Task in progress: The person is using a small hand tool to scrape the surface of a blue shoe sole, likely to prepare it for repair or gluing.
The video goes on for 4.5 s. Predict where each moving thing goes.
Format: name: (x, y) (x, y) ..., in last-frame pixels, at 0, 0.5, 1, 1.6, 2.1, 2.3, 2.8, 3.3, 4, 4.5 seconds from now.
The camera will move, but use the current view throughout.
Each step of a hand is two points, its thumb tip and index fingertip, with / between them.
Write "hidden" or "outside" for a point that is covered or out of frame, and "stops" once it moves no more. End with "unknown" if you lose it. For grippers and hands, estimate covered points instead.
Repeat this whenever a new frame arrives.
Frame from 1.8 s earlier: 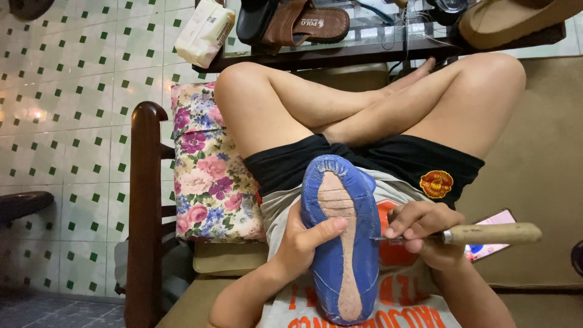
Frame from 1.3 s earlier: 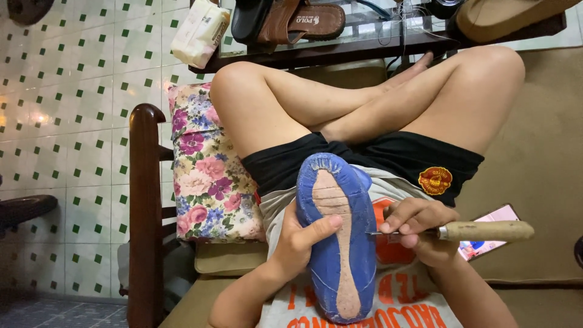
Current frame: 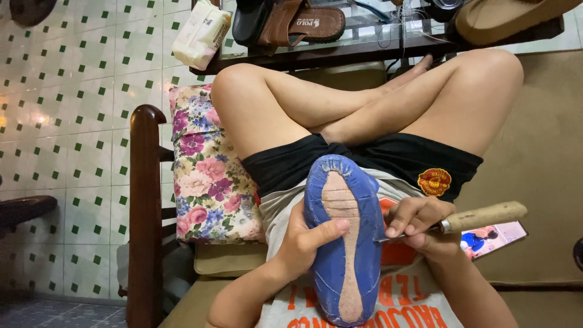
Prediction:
wooden-handled scraping tool: (455, 223) (464, 234) (465, 241) (463, 242) (462, 242) (462, 243) (463, 242) (464, 244) (461, 250) (463, 249)
right hand: (412, 240)/(416, 236) (416, 245)/(413, 239) (417, 250)/(414, 244) stops

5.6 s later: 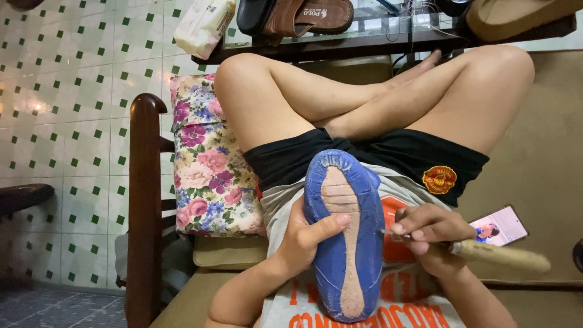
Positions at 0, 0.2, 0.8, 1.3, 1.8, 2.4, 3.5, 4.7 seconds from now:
wooden-handled scraping tool: (467, 249) (469, 248) (471, 248) (468, 249) (467, 251) (466, 247) (452, 193) (456, 187)
left hand: (340, 222)/(346, 200) (343, 222)/(347, 200) (342, 221)/(347, 201) (342, 222)/(348, 202) (343, 220)/(347, 199) (342, 222)/(348, 200) (354, 220)/(349, 204) (343, 222)/(350, 201)
right hand: (420, 250)/(417, 241) (420, 251)/(420, 239) (421, 250)/(419, 242) (423, 252)/(418, 240) (417, 253)/(415, 243) (419, 251)/(415, 241) (412, 219)/(409, 218) (410, 218)/(407, 214)

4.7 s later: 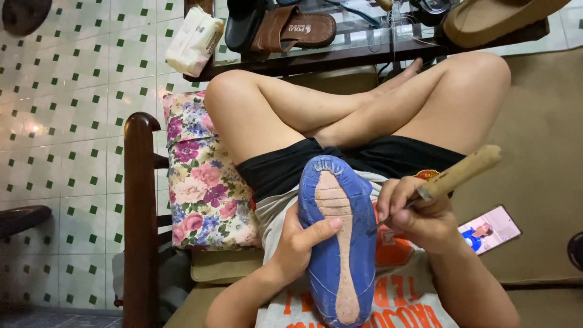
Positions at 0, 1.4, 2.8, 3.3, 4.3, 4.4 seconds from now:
wooden-handled scraping tool: (440, 185) (456, 196) (453, 197) (453, 200) (462, 242) (463, 245)
right hand: (398, 217)/(395, 214) (405, 226)/(408, 220) (399, 227)/(404, 220) (400, 229)/(402, 222) (410, 249)/(411, 240) (409, 250)/(410, 243)

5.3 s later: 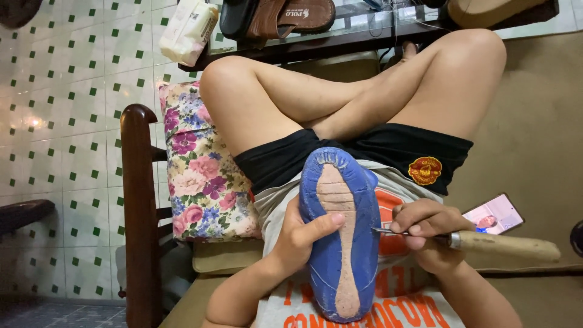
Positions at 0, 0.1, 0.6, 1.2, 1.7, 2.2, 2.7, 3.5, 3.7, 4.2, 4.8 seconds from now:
wooden-handled scraping tool: (467, 241) (467, 242) (466, 247) (461, 244) (460, 240) (457, 236) (466, 232) (459, 230) (461, 228) (463, 231) (458, 230)

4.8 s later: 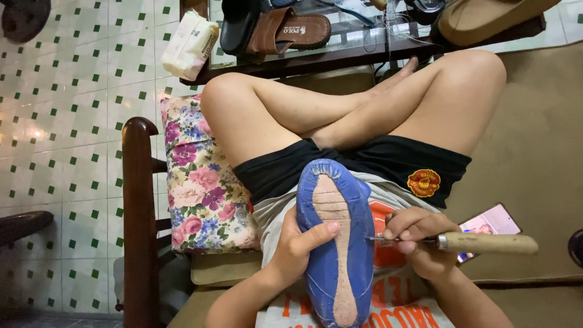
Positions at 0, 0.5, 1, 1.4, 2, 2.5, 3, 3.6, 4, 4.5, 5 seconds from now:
right hand: (403, 248)/(406, 240) (399, 254)/(404, 247) (401, 254)/(403, 246) (403, 247)/(408, 238) (400, 250)/(405, 243) (401, 252)/(405, 244) (404, 254)/(406, 250) (401, 263)/(402, 258) (399, 251)/(402, 242) (395, 254)/(399, 250) (399, 254)/(401, 250)

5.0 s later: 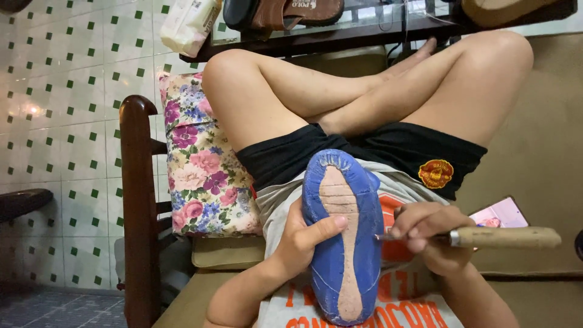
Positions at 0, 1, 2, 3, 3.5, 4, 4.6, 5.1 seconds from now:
wooden-handled scraping tool: (469, 237) (466, 240) (461, 253) (471, 261) (467, 252) (464, 247) (465, 244) (465, 242)

